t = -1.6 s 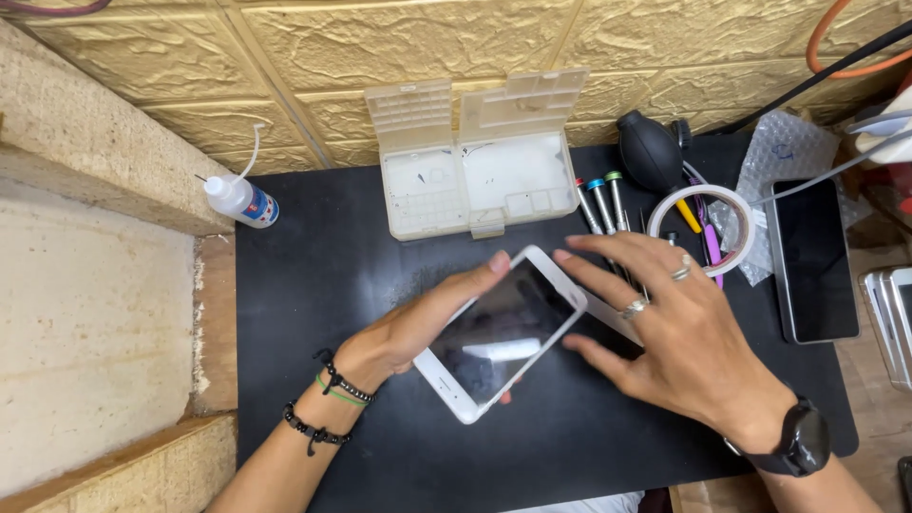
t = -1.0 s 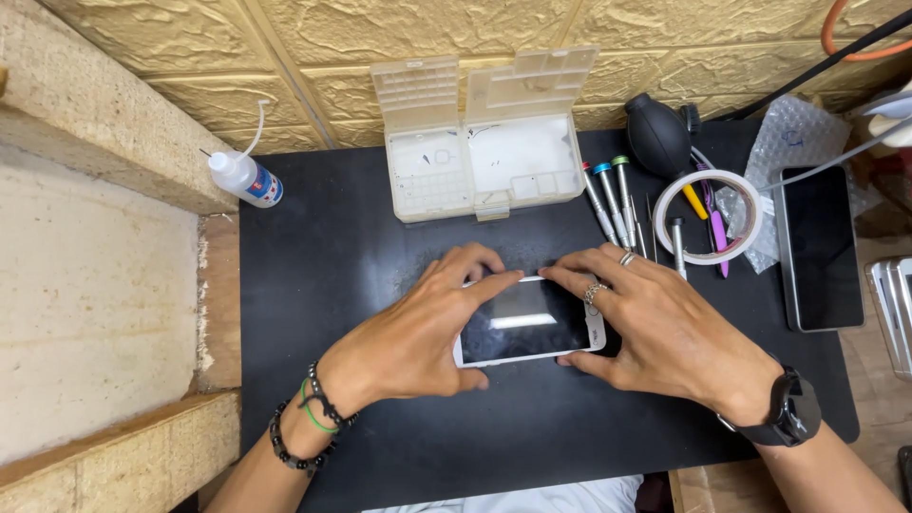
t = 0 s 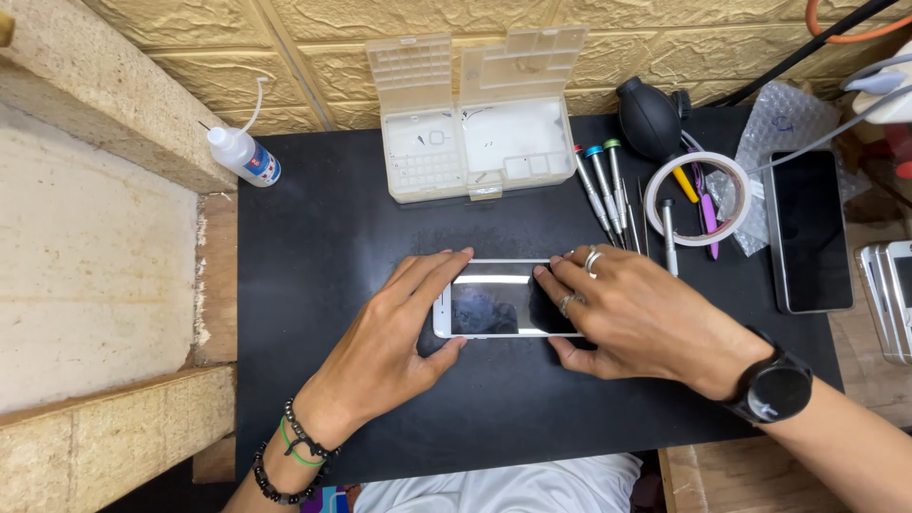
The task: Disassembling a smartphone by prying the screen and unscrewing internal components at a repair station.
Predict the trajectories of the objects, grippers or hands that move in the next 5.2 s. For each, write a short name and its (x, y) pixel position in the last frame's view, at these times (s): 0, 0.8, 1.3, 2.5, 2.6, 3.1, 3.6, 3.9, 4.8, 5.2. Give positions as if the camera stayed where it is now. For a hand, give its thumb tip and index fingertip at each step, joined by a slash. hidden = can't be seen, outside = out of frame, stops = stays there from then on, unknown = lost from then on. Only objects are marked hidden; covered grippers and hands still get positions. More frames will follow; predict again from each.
left hand: (462, 339)/(471, 252) (457, 338)/(432, 282) (456, 350)/(435, 292) (450, 348)/(438, 293) (447, 348)/(437, 294) (433, 341)/(433, 292) (434, 341)/(434, 290) (434, 340)/(434, 290) (446, 341)/(444, 302) (446, 339)/(444, 301)
right hand: (548, 341)/(542, 271) (547, 347)/(529, 294) (546, 344)/(533, 297) (539, 355)/(514, 305) (537, 354)/(513, 304) (539, 355)/(514, 305) (540, 355)/(516, 306) (541, 355)/(516, 307) (559, 331)/(517, 307) (490, 337)/(469, 303)

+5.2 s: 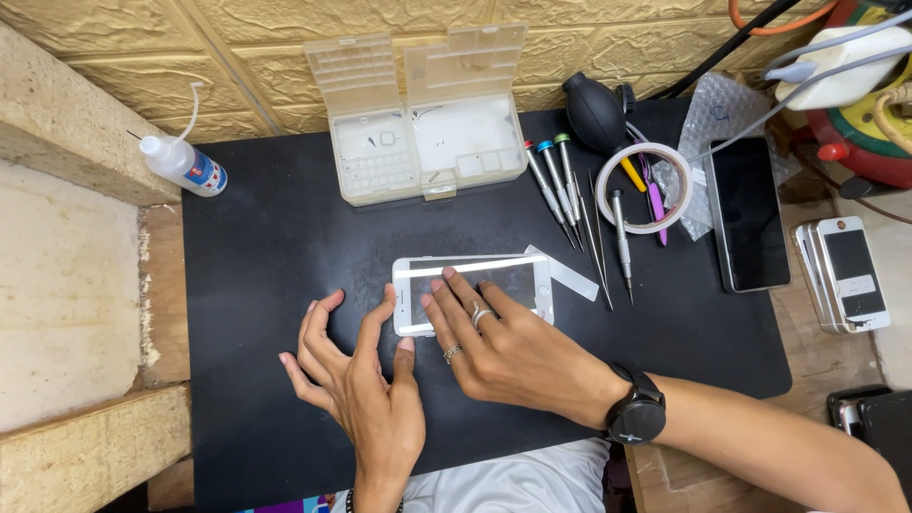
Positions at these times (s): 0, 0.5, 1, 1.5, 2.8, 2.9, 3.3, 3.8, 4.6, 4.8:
left hand: (405, 336)/(402, 298) (404, 336)/(397, 294) (396, 348)/(397, 296) (393, 345)/(397, 295) (391, 339)/(395, 299) (391, 336)/(394, 293) (416, 336)/(397, 293) (397, 305)/(402, 271) (419, 319)/(436, 227) (418, 319)/(432, 217)
right hand: (449, 331)/(425, 299) (444, 326)/(420, 301) (437, 325)/(418, 313) (439, 333)/(415, 316) (419, 345)/(416, 304) (465, 347)/(464, 275) (511, 335)/(492, 246) (507, 338)/(506, 245) (506, 324)/(513, 253) (506, 320)/(511, 260)

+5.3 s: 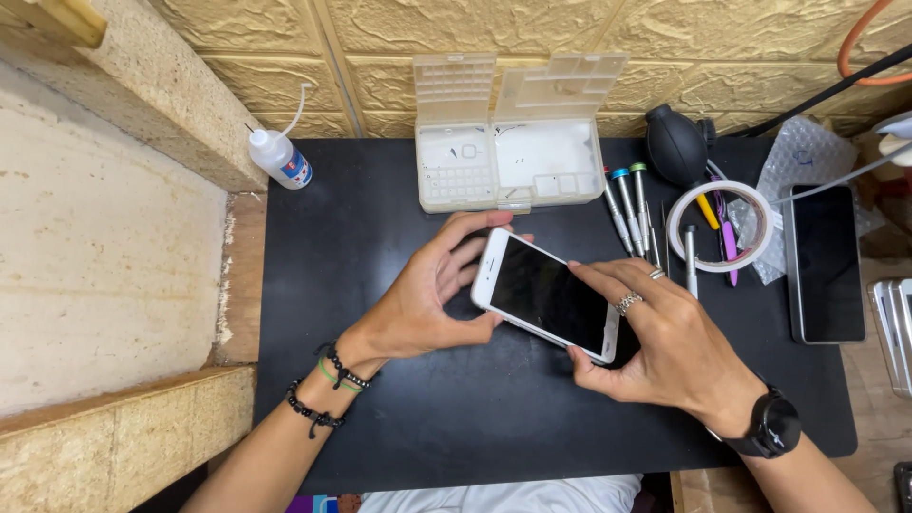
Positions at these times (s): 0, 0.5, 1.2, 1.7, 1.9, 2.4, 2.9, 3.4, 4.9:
white smartphone: (546, 295) (536, 296) (533, 307) (530, 312) (531, 312) (536, 302) (536, 296) (537, 294) (557, 308)
flat metal pry blade: (630, 314) (630, 314) (609, 289) (603, 293) (598, 289) (514, 287) (491, 297) (488, 295) (483, 299)
left hand: (505, 322)/(513, 220) (510, 308)/(513, 204) (515, 305)/(515, 213) (505, 319)/(515, 216) (503, 320)/(513, 213) (514, 331)/(516, 233) (515, 325)/(514, 236) (513, 318)/(519, 230) (529, 329)/(532, 225)
right hand: (567, 344)/(575, 265) (549, 344)/(574, 280) (613, 307)/(616, 276) (614, 306)/(611, 287) (615, 300)/(614, 297) (530, 296)/(531, 287) (509, 316)/(507, 301) (502, 315)/(501, 297) (490, 310)/(493, 311)

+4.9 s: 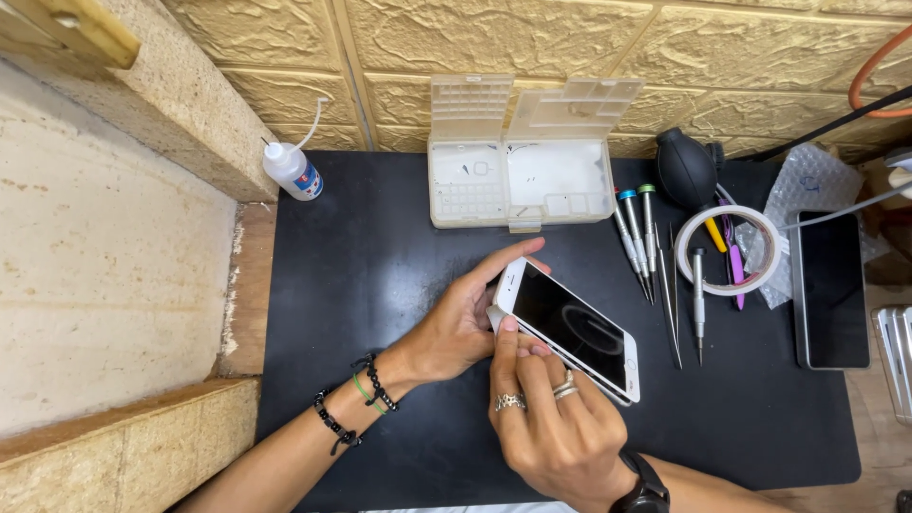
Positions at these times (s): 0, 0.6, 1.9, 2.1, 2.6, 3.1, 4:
white smartphone: (567, 326) (566, 322) (550, 299) (554, 310) (560, 315) (533, 331) (537, 332)
flat metal pry blade: (497, 318) (496, 309) (504, 287) (545, 290) (601, 298) (557, 314) (611, 334)
left hand: (538, 347)/(543, 242) (534, 336)/(543, 240) (512, 301)/(533, 247) (511, 304)/(536, 246) (516, 312)/(524, 232) (478, 364)/(468, 296) (482, 363)/(477, 285)
right hand: (503, 329)/(505, 329) (509, 319)/(500, 310) (518, 303)/(511, 281) (573, 288)/(563, 267) (558, 365)/(585, 290) (544, 383)/(554, 289) (589, 380)/(606, 297)

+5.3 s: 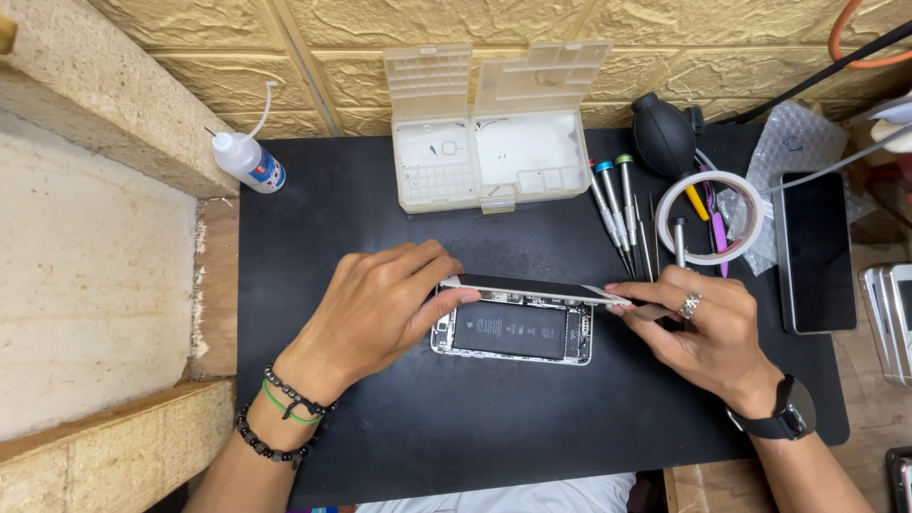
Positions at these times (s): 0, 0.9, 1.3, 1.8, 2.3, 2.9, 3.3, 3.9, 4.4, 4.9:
white smartphone: (516, 322) (514, 306) (515, 305) (513, 305) (505, 282) (496, 265) stops
flat metal pry blade: (644, 311) (643, 266) (633, 294) (622, 326) (599, 293) (614, 276) (635, 278) (653, 217) (626, 208) (626, 208)
left hand: (474, 294)/(446, 283) (434, 271)/(438, 259) (441, 266)/(443, 252) (435, 268)/(435, 260) (420, 251)/(429, 243) (414, 242)/(416, 225) (415, 239)/(415, 231) (415, 243)/(412, 235) (417, 243)/(414, 226) (402, 236)/(403, 221)
right hand: (616, 306)/(615, 287) (610, 268)/(620, 255) (603, 283)/(612, 254) (580, 385)/(606, 291) (563, 338)/(583, 256) (623, 290)/(619, 268) (647, 284)/(637, 271) (665, 216)/(675, 195) (655, 207)/(673, 190) (672, 255)/(686, 233)

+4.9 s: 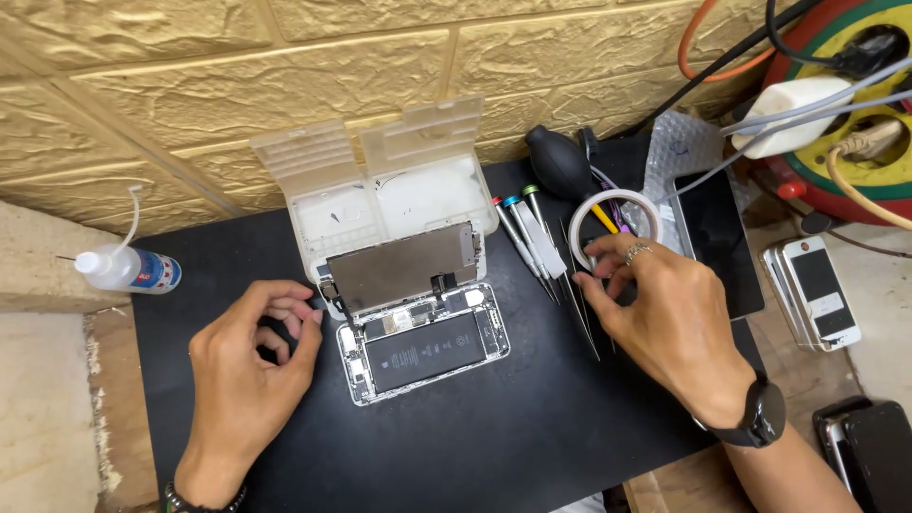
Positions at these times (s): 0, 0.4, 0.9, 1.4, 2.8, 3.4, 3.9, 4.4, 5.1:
red-capped screwdriver: (522, 247) (522, 247) (522, 247) (508, 220) (460, 308) (446, 301) (441, 327) (449, 308) (443, 321)
left hand: (313, 315)/(310, 301) (285, 300)/(277, 299) (271, 295)/(266, 300) (274, 304)/(273, 305) (308, 322)/(313, 313) (318, 319)/(318, 326) (315, 317)/(316, 326) (320, 316)/(319, 321) (329, 316)/(327, 319)
right hand: (585, 279)/(593, 255) (549, 227)/(553, 202) (501, 230)/(507, 198) (511, 227)/(501, 191) (449, 307)/(450, 299) (436, 300)/(441, 293) (445, 313)/(427, 303) (444, 309)/(432, 294) (461, 294)/(433, 302)

